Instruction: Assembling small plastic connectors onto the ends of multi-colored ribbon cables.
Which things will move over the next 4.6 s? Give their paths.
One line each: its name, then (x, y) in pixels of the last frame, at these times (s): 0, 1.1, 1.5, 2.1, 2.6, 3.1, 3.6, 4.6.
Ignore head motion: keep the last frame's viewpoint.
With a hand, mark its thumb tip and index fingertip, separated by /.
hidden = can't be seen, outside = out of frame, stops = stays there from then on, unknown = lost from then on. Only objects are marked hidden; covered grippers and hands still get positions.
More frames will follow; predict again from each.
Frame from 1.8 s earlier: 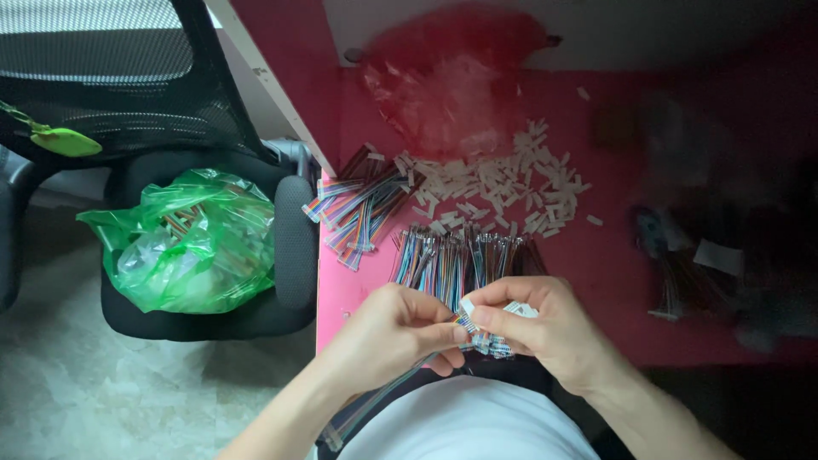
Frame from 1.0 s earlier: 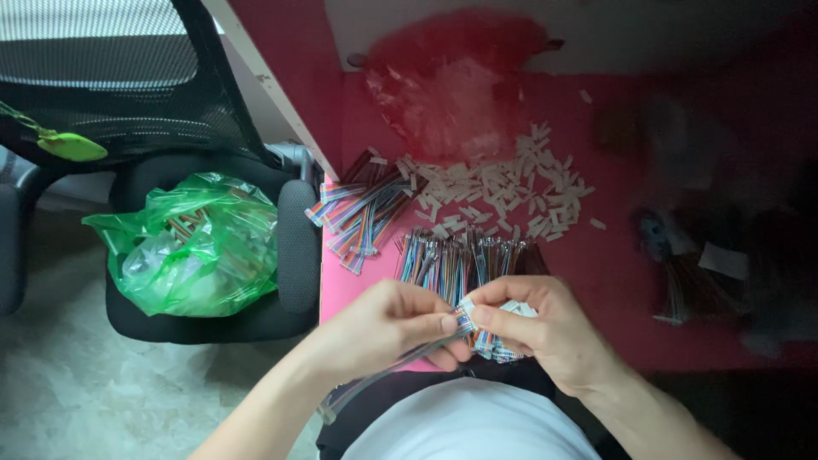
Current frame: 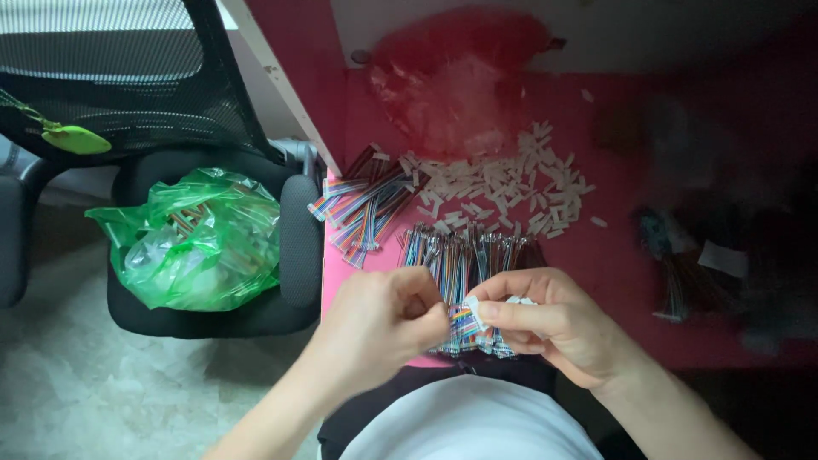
rainbow ribbon cable: (409, 342) (403, 365) (396, 345) (413, 322) (399, 329) (394, 326) (417, 349) (393, 326)
small white plastic connector: (473, 308) (469, 307) (466, 309) (470, 307) (464, 308) (467, 307) (466, 314) (449, 304)
handful of white plastic connectors: (519, 303) (516, 305) (512, 307) (514, 304) (510, 312) (512, 306) (511, 308) (495, 303)
left hand: (449, 323)/(436, 329) (434, 304)/(444, 315) (445, 314)/(442, 322) (445, 311)/(433, 305) (444, 319)/(433, 312) (453, 314)/(446, 325) (449, 314)/(457, 335) (444, 323)/(430, 329)
right hand: (487, 309)/(470, 309) (480, 311)/(465, 309) (476, 312)/(465, 312) (479, 306)/(464, 307) (472, 315)/(463, 315) (473, 307)/(468, 309) (477, 312)/(470, 315) (456, 304)/(450, 304)

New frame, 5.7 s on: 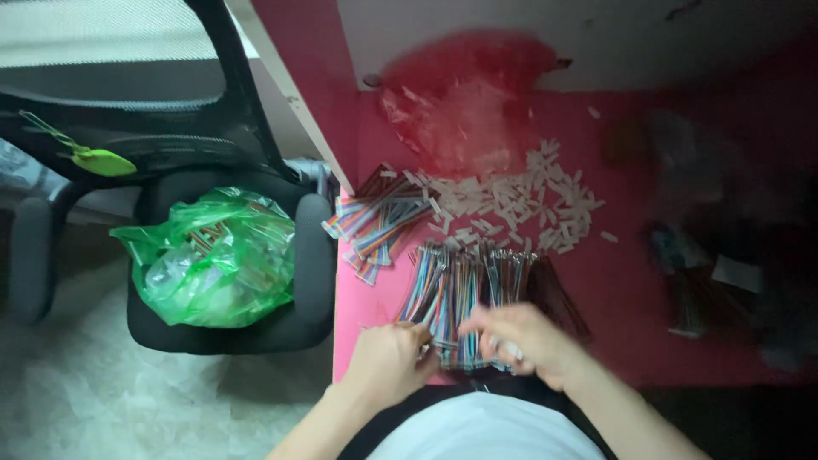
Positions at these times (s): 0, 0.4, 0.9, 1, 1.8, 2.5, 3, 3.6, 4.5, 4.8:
rainbow ribbon cable: (441, 307) (476, 308) (440, 291) (436, 300) (446, 357) (447, 354) (436, 357) (419, 357) (408, 368) (412, 387)
left hand: (440, 355)/(420, 350) (454, 340)/(469, 345) (443, 272)/(460, 276) (424, 245)/(443, 250) (469, 311)/(481, 321) (473, 312)/(487, 320) (467, 297)/(482, 313) (462, 299)/(477, 308) (445, 328)/(459, 335) (462, 354)/(473, 365)
right hand: (477, 314)/(466, 334) (468, 356)/(483, 382) (465, 364)/(475, 379) (463, 370)/(473, 385) (474, 273)/(450, 294) (481, 262)/(464, 297) (471, 257)/(453, 275) (470, 277)/(448, 292) (485, 328)/(452, 318) (480, 324)/(465, 314)

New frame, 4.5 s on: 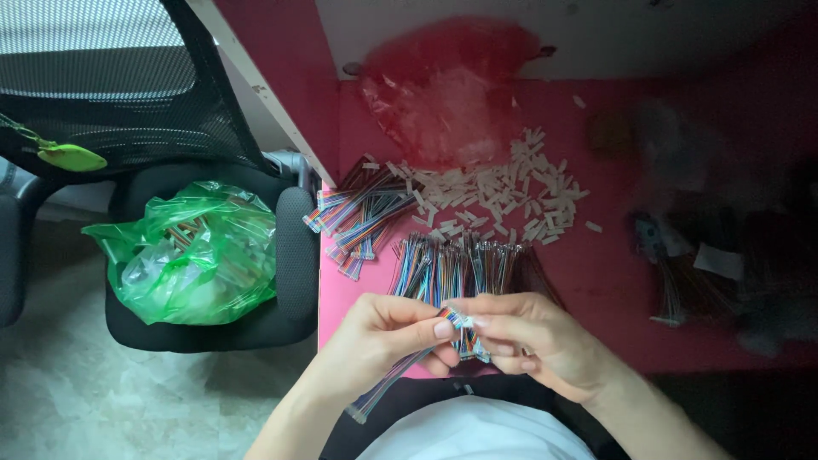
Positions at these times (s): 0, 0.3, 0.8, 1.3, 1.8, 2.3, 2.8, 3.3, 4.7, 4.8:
rainbow ribbon cable: (404, 364) (408, 384) (395, 379) (392, 380) (390, 379) (388, 373) (392, 363) (400, 345) (386, 320) (384, 323)
small white plastic connector: (468, 322) (465, 323) (476, 334) (475, 336) (472, 334) (463, 330) (467, 323) (466, 318) (466, 301) (464, 305)
handful of white plastic connectors: hidden hidden (534, 344) (531, 343) (531, 348) (513, 323) (513, 318) (514, 318) (517, 333) (515, 337)
left hand: (441, 323)/(456, 330) (458, 350)/(470, 361) (451, 349)/(458, 363) (454, 348)/(458, 364) (454, 344)/(456, 361) (454, 341)/(449, 361) (444, 321)/(452, 333) (448, 329)/(448, 340) (444, 335)/(449, 317) (446, 340)/(449, 325)
right hand: (482, 323)/(449, 313) (477, 319)/(462, 309) (492, 332)/(467, 325) (488, 331)/(461, 324) (488, 331)/(459, 322) (470, 336)/(458, 328) (474, 326)/(462, 319) (474, 325)/(464, 318) (481, 300)/(469, 300) (475, 303)/(466, 302)

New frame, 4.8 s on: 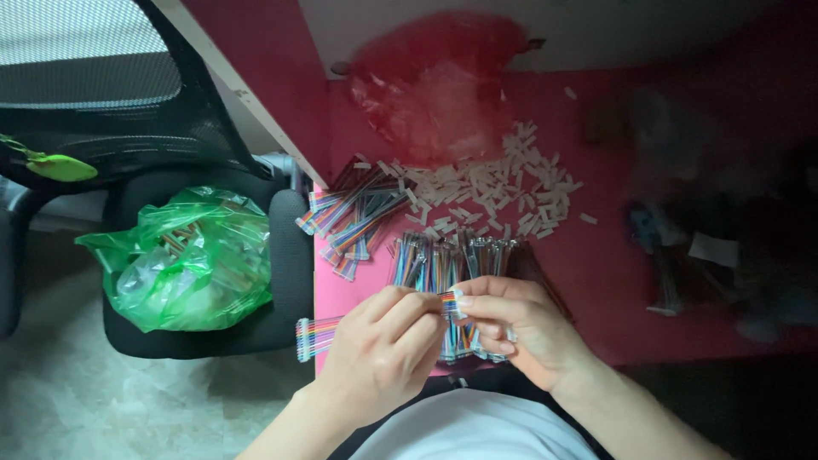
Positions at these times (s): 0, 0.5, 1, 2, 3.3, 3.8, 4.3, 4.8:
rainbow ribbon cable: (377, 323) (379, 327) (380, 322) (384, 329) (319, 200) stops
rainbow ribbon cable: hidden hidden hidden hidden (451, 273) (423, 280) (418, 336) (417, 350)
left hand: (438, 338)/(441, 323) (433, 339)/(441, 321) (434, 342)/(435, 325) (438, 336)/(447, 320) (472, 337)/(489, 332) (409, 239)/(426, 233) (440, 276)/(456, 278) (448, 293)/(461, 303)
right hand: (468, 301)/(459, 300) (464, 306)/(451, 308) (472, 302)/(459, 302) (466, 306)/(452, 303) (481, 334)/(487, 352) (455, 348)/(467, 371) (482, 290)/(455, 299) (471, 266)/(443, 285)

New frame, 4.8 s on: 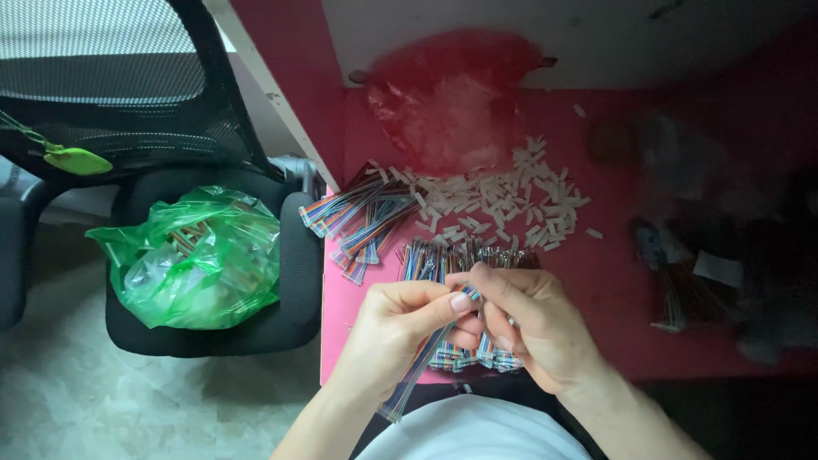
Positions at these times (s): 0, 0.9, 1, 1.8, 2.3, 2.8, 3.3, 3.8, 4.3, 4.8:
rainbow ribbon cable: (427, 354) (419, 369) (417, 372) (395, 379) (395, 374) (394, 379) (401, 384) (400, 382) (398, 380) (402, 386)
small white plastic connector: hidden hidden hidden (482, 342) (477, 339) (474, 346) (472, 350) (473, 344) (469, 338) (461, 347)
handful of white plastic connectors: hidden hidden hidden (536, 354) (531, 342) (526, 331) (524, 337) (524, 334) (521, 336) (513, 340)
left hand: (460, 298)/(472, 308) (463, 335)/(476, 341) (466, 339)/(478, 346) (456, 356)/(459, 369) (457, 348)/(457, 365) (457, 357)/(455, 371) (460, 363)/(463, 375) (461, 354)/(461, 372) (465, 349)/(457, 370) (450, 358)/(446, 379)
right hand: (483, 273)/(454, 290) (481, 326)/(466, 325) (489, 325)/(469, 326) (491, 336)/(474, 334) (487, 335)/(467, 334) (485, 345)/(470, 341) (483, 347)/(468, 342) (484, 347)/(468, 346) (475, 340)/(465, 335) (467, 352)/(461, 350)

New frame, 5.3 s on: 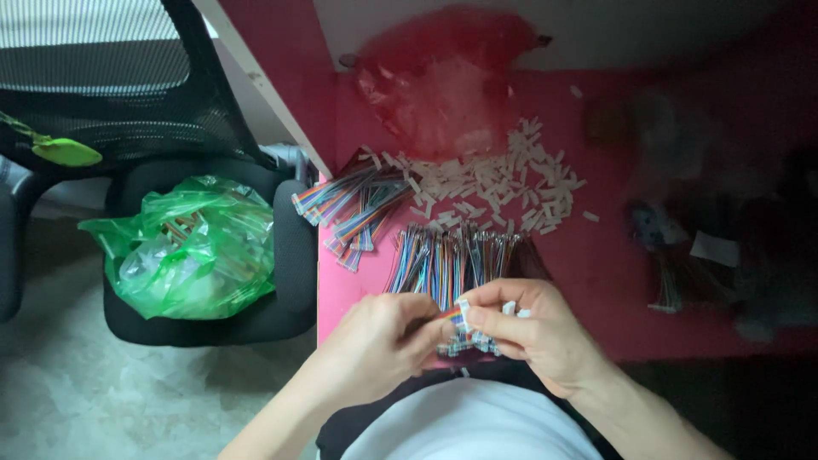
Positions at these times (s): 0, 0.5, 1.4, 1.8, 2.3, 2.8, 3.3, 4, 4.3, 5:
rainbow ribbon cable: (403, 337) (381, 232) (388, 220) stops
rainbow ribbon cable: hidden hidden (420, 292) (470, 261) (438, 296) (439, 358) (430, 340) (397, 383) (407, 391) (410, 387)
small white plastic connector: hidden hidden hidden hidden hidden hidden hidden (467, 323) (463, 342) (466, 342)
handful of white plastic connectors: (515, 310) (512, 321) (509, 336) (510, 345) (511, 360) hidden hidden (483, 321) (496, 357) hidden
left hand: (450, 330)/(429, 348) (392, 240)/(388, 236) (428, 319)/(414, 288) (465, 310)/(469, 293) (421, 240)/(440, 245) (483, 302)/(491, 311) (461, 287)/(472, 297) (451, 344)/(460, 352) (461, 357)/(469, 367) (467, 362)/(474, 372)
right hand: (472, 314)/(462, 312) (499, 252)/(491, 250) (484, 302)/(469, 298) (481, 322)/(476, 336) (464, 370)/(475, 387) (487, 266)/(462, 277) (496, 257)/(461, 264) (473, 322)/(453, 314) (476, 336)/(457, 321) (479, 349)/(463, 346)

